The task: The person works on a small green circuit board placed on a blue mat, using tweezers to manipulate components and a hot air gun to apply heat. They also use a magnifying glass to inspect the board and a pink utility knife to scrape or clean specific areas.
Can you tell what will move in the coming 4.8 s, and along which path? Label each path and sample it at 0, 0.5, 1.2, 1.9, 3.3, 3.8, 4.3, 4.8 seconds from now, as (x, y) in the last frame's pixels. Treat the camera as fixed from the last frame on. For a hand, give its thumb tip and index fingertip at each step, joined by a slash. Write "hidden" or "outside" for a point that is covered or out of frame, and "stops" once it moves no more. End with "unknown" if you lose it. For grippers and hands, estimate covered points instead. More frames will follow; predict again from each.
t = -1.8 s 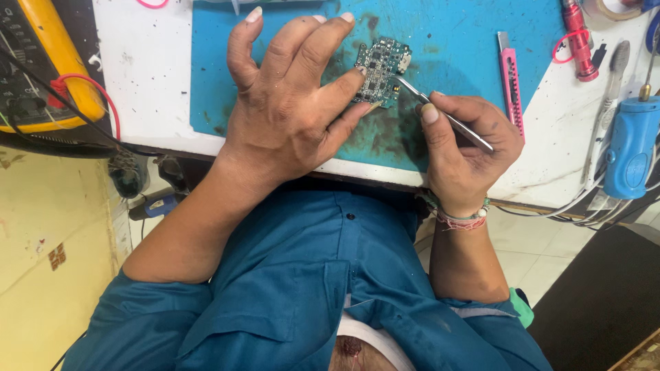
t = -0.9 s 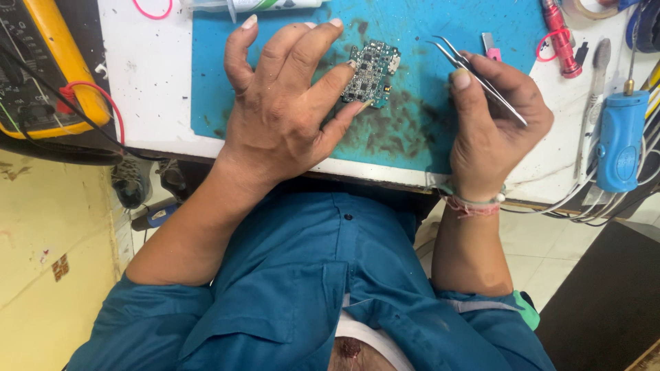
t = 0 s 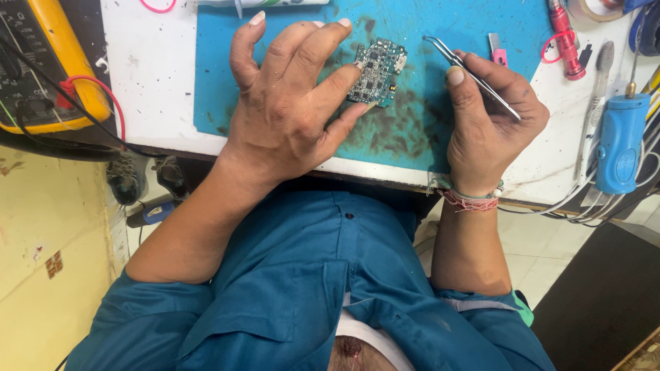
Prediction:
curved metal tweezers: (474, 78) (475, 85) (446, 100) stops
right hand: (457, 72)/(471, 58) (455, 78)/(469, 64) (423, 98)/(434, 84) (422, 98)/(432, 86) stops

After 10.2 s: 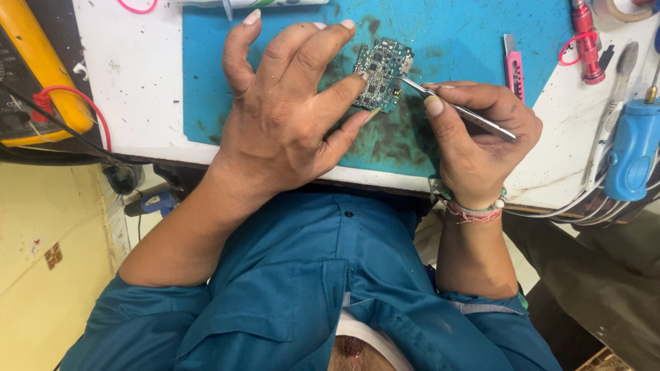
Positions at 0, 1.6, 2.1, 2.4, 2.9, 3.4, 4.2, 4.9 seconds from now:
curved metal tweezers: (458, 108) (455, 110) (463, 111) (489, 112) (493, 117) (476, 110) (460, 125) (459, 123)
small white magnifying loupe: hidden hidden hidden hidden (250, 94) (350, 114) (381, 97) (379, 96)
left hand: (354, 120)/(352, 88) (170, 82)/(136, 45) unknown
right hand: (435, 98)/(445, 98) (441, 104)/(452, 97) (450, 105)/(457, 101) (479, 113)/(480, 102) (480, 119)/(483, 109) (463, 106)/(473, 98) (432, 110)/(444, 113) (431, 106)/(441, 109)

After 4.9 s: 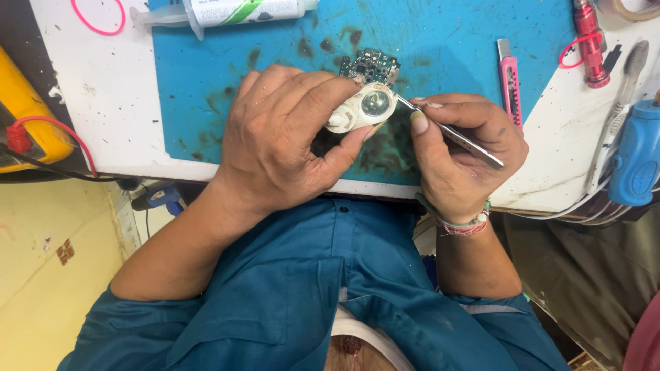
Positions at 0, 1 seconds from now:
small white magnifying loupe: (364, 107) (335, 89)
left hand: (363, 127)/(350, 90) (347, 111)/(316, 70)
right hand: (421, 113)/(431, 117) (431, 111)/(444, 111)

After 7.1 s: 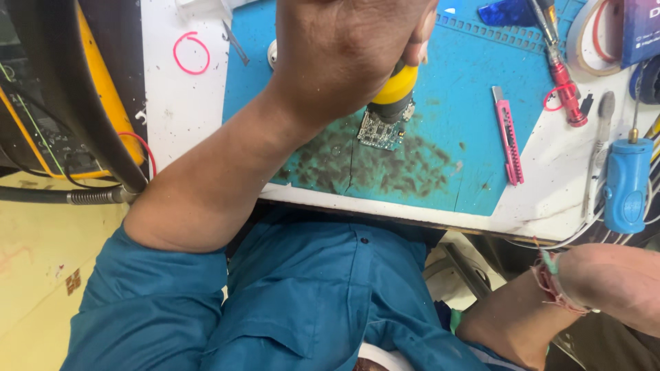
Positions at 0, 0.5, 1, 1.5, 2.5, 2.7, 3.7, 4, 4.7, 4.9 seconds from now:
curved metal tweezers: hidden hidden (565, 222) (491, 165) (456, 155) stops
yellow and black hot air gun: (393, 82) (398, 88) (394, 90) (394, 75) (398, 71) (399, 72) (401, 77) (405, 78) stops
left hand: outside/(426, 25) outside/(425, 30) outside/(431, 22) outside/(431, 9) outside/(440, 8) outside/(443, 4) outside/(437, 16) outside (451, 4)/outside (450, 7)/outside
right hand: outside outside (562, 229)/(583, 184) (479, 154)/(484, 126) (446, 148)/(451, 138) stops

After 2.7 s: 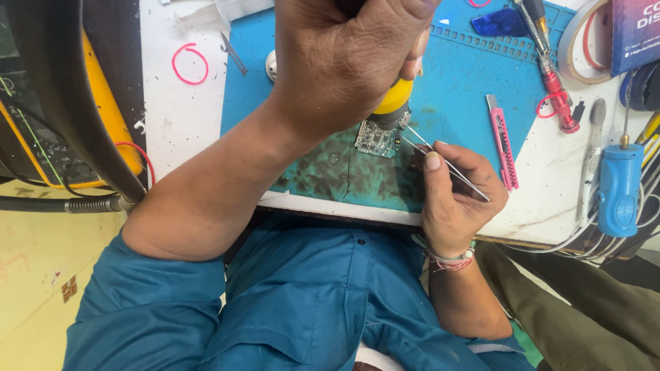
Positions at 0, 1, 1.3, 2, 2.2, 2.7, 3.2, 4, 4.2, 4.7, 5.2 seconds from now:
left hand: outside/(433, 31) outside/(427, 39) (444, 8)/(448, 23) (440, 27)/(451, 13) (438, 29)/(450, 13) (437, 28)/(448, 16) (437, 31)/(448, 17) (436, 30)/(453, 6) (435, 30)/(452, 6) (437, 29)/(451, 7) (437, 25)/(447, 14)

